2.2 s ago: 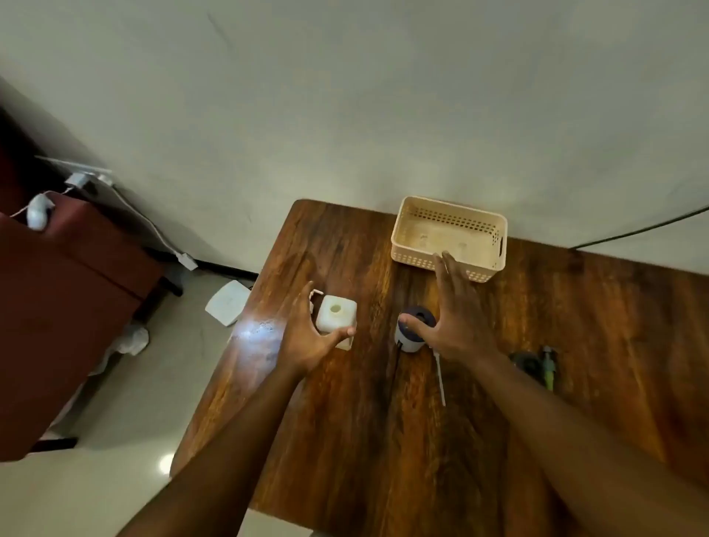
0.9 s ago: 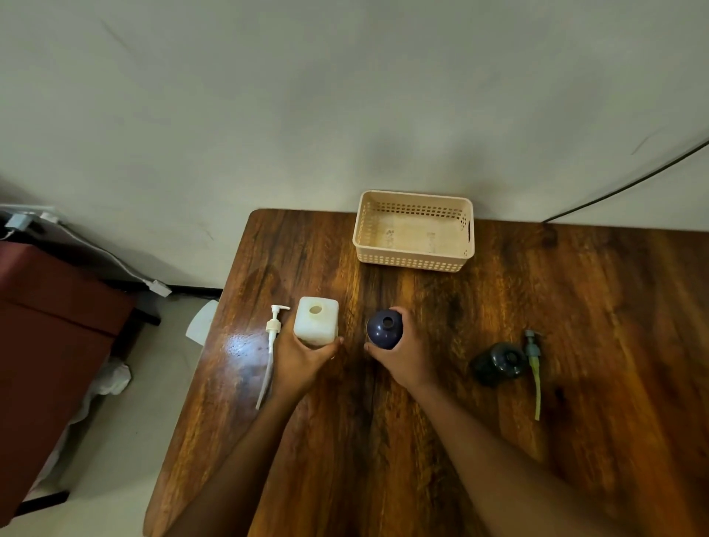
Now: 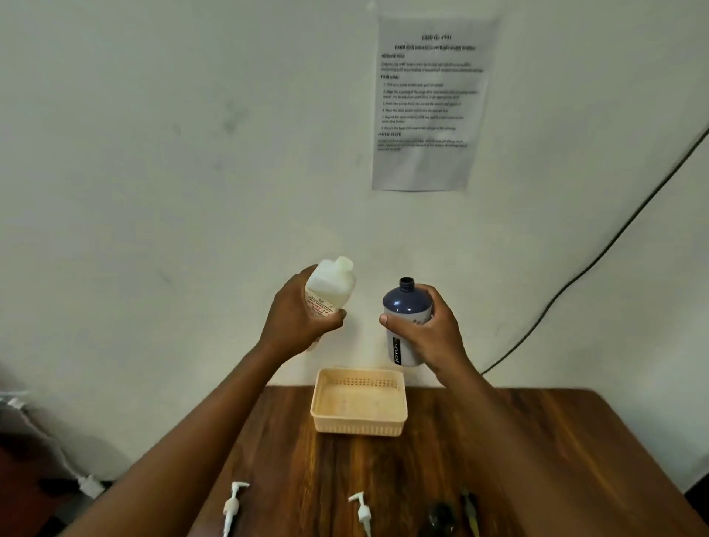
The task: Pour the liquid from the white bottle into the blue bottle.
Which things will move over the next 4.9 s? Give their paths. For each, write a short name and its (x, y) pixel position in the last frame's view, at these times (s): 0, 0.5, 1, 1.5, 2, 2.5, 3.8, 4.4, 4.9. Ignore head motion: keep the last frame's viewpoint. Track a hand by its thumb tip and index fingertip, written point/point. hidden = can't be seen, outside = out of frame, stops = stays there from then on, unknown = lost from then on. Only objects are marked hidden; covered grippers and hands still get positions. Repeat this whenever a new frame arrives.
white square bottle: (326, 295) (354, 235) (356, 233) (358, 227) (357, 216) (361, 213) (367, 201) (368, 196) (368, 195)
blue bottle with grey label: (407, 322) (433, 274) (430, 275) (430, 277) (428, 277) (431, 277) (439, 272) stops
left hand: (346, 316)/(328, 269) (365, 261)/(370, 212) (367, 264)/(373, 215) (361, 260)/(370, 219) (355, 253)/(373, 206) (359, 249)/(376, 204) (361, 239)/(385, 188) (361, 236)/(386, 181) (360, 232)/(387, 176)
right hand: (381, 317)/(406, 288) (406, 262)/(425, 228) (400, 265)/(418, 232) (400, 268)/(419, 235) (398, 265)/(420, 232) (401, 262)/(426, 231) (408, 256)/(436, 222) stops

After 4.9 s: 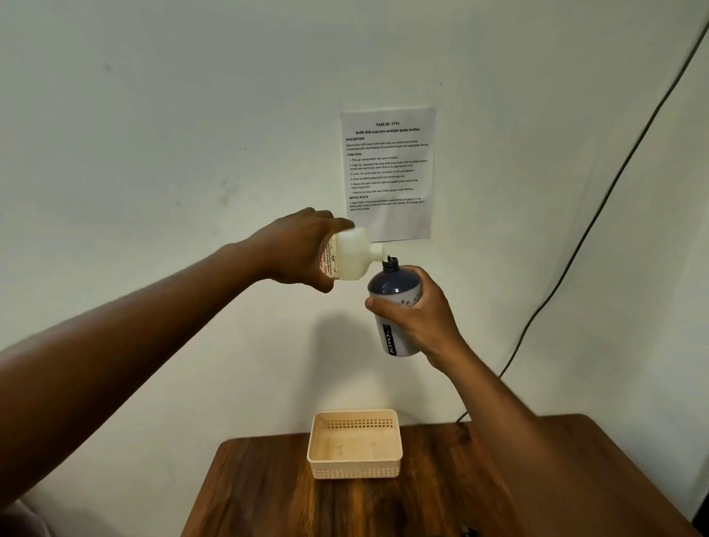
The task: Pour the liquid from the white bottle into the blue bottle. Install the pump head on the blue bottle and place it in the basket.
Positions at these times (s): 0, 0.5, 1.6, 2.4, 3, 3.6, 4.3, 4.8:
white square bottle: (336, 255) (335, 255) (294, 326) (256, 529) outside stops
blue bottle with grey label: (397, 309) (397, 311) (365, 334) (319, 432) (337, 434) (409, 428) (427, 455) (387, 389)
white pump head with tube: outside outside outside outside outside outside outside (333, 369)
left hand: (330, 285)/(349, 239) (330, 285)/(352, 236) (311, 345)/(304, 305) outside/(255, 516) outside/(242, 519) (373, 505)/(350, 476) (373, 536)/(372, 533) (341, 367)/(337, 347)
right hand: (370, 298)/(392, 270) (370, 300)/(392, 272) (339, 328)/(361, 298) (296, 441)/(322, 396) (313, 440)/(340, 400) (386, 432)/(409, 397) (405, 463)/(426, 424) (363, 389)/(383, 358)

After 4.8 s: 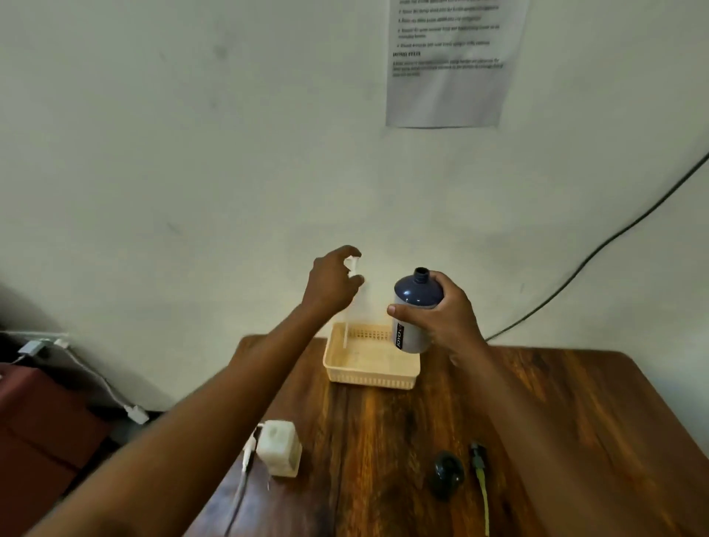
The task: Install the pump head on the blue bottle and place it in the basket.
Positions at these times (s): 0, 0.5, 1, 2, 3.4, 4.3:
blue bottle with grey label: (415, 311) (348, 209) (330, 212) (357, 210) (374, 201) (375, 202)
white pump head with tube: (352, 282) outside outside (350, 94) (377, 109) (377, 107)
left hand: (362, 279)/(359, 256) outside outside (363, 111)/(340, 44) (383, 130)/(361, 33) (400, 138)/(368, 120)
right hand: (387, 308)/(415, 275) (313, 202)/(345, 166) (288, 203)/(326, 162) (314, 193)/(356, 169) (331, 180)/(371, 157) (333, 176)/(369, 152)

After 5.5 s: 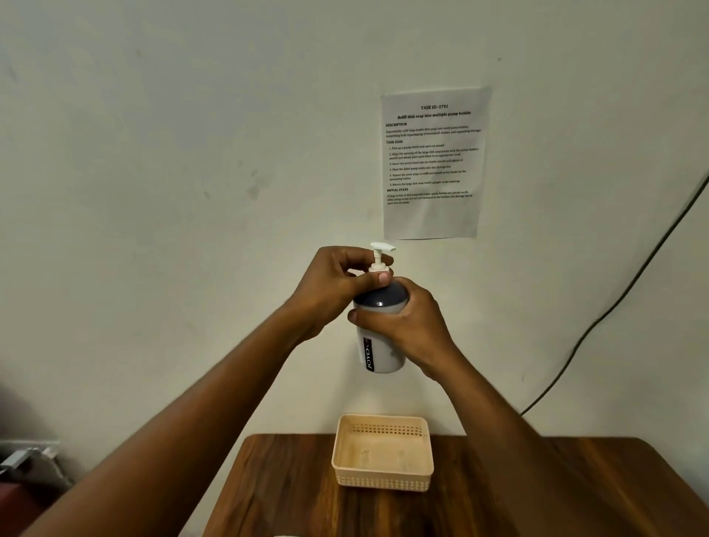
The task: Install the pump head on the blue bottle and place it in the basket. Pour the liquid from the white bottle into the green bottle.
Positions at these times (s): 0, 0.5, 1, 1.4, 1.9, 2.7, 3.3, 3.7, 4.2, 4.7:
blue bottle with grey label: (382, 324) (364, 352) (358, 393) (352, 415) (350, 430) stops
white pump head with tube: (380, 261) (365, 311) (361, 369) (358, 397) (354, 414) stops
left hand: (386, 275)/(387, 265) (321, 323)/(308, 306) (321, 372)/(309, 362) (326, 400)/(314, 385) (326, 416)/(311, 400) (307, 525)/(279, 491) outside outside outside/(410, 536) outside/(401, 531)
right hand: (354, 311)/(373, 286) (338, 348)/(363, 319) (339, 397)/(362, 370) (338, 420)/(358, 395) (337, 438)/(357, 412) (347, 489)/(375, 445) (344, 520)/(369, 467) (391, 536)/(416, 472) outside/(492, 515) outside

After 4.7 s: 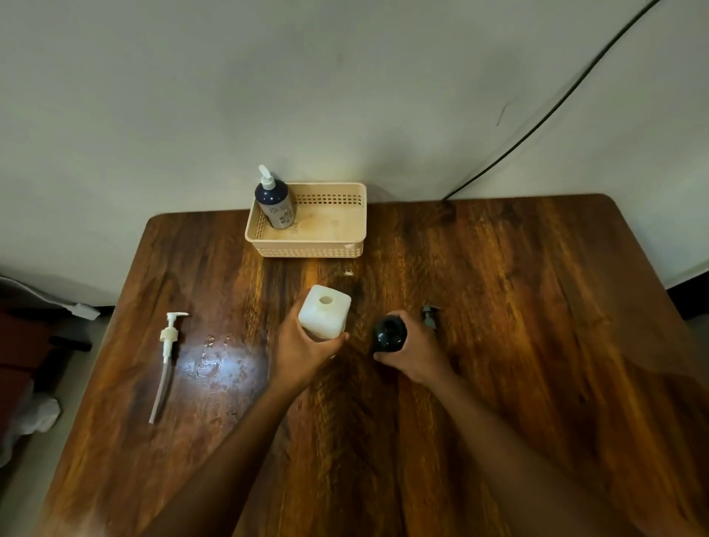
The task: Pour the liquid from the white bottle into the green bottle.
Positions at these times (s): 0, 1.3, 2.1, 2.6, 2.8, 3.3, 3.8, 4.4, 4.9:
white square bottle: (325, 316) (190, 13) outside outside outside outside outside outside outside
dark green bottle: (388, 337) (359, 123) (339, 110) (340, 104) (339, 95) (338, 77) (339, 64) (342, 51) (342, 58)
left hand: (346, 338)/(316, 296) (213, 90)/outside (182, 48)/outside (160, 12)/outside outside outside outside outside outside
right hand: (371, 358)/(383, 319) (285, 124)/(306, 39) (263, 108)/(286, 3) (261, 94)/outside (255, 87)/outside (248, 65)/outside (242, 43)/outside (234, 28)/outside (237, 42)/outside

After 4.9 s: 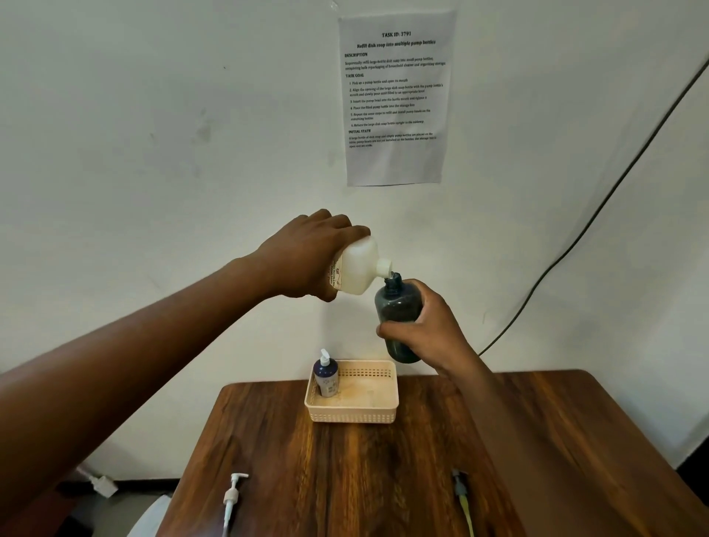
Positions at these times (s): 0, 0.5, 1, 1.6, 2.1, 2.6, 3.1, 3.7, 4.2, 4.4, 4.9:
left hand: (336, 291)/(364, 231) (333, 290)/(363, 232) (331, 291)/(364, 232) (331, 291)/(364, 231) (330, 287)/(365, 230) (328, 281)/(365, 224) stops

